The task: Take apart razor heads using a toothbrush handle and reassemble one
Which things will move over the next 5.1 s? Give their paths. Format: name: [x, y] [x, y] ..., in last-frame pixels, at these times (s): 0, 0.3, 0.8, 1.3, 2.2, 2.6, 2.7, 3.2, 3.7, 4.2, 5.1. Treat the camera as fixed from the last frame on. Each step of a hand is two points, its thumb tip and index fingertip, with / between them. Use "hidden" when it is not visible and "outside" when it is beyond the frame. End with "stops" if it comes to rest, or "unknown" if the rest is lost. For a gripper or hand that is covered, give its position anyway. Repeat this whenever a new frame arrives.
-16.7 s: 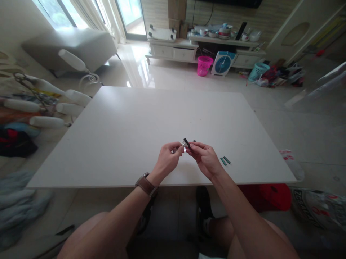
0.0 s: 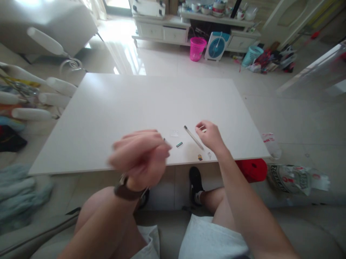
green razor head: [180, 145] [180, 145] [180, 145] [170, 128] [171, 131] [171, 129] [172, 127] [169, 123] [170, 121] [166, 119] [167, 120]
beige toothbrush with dark bristles: [194, 138] [193, 137] [194, 138] [195, 127] [185, 131] [187, 128] [184, 129] [180, 128] stops
left hand: [176, 138]/[173, 147] [180, 144]/[178, 141] [180, 147]/[179, 146] [171, 127]/[171, 126] [169, 124]/[176, 125] [171, 125]/[174, 123] [169, 122]/[173, 121] [169, 120]/[168, 117] [170, 122]/[168, 118] [167, 119]/[165, 117] [167, 117]/[159, 117]
right hand: [197, 128]/[197, 129] [194, 140]/[195, 137] [200, 142]/[197, 141] [195, 132]/[197, 136] [186, 131]/[189, 137] [187, 129]/[189, 135] [184, 130]/[186, 136] [180, 130]/[181, 136] [179, 128]/[181, 135] stops

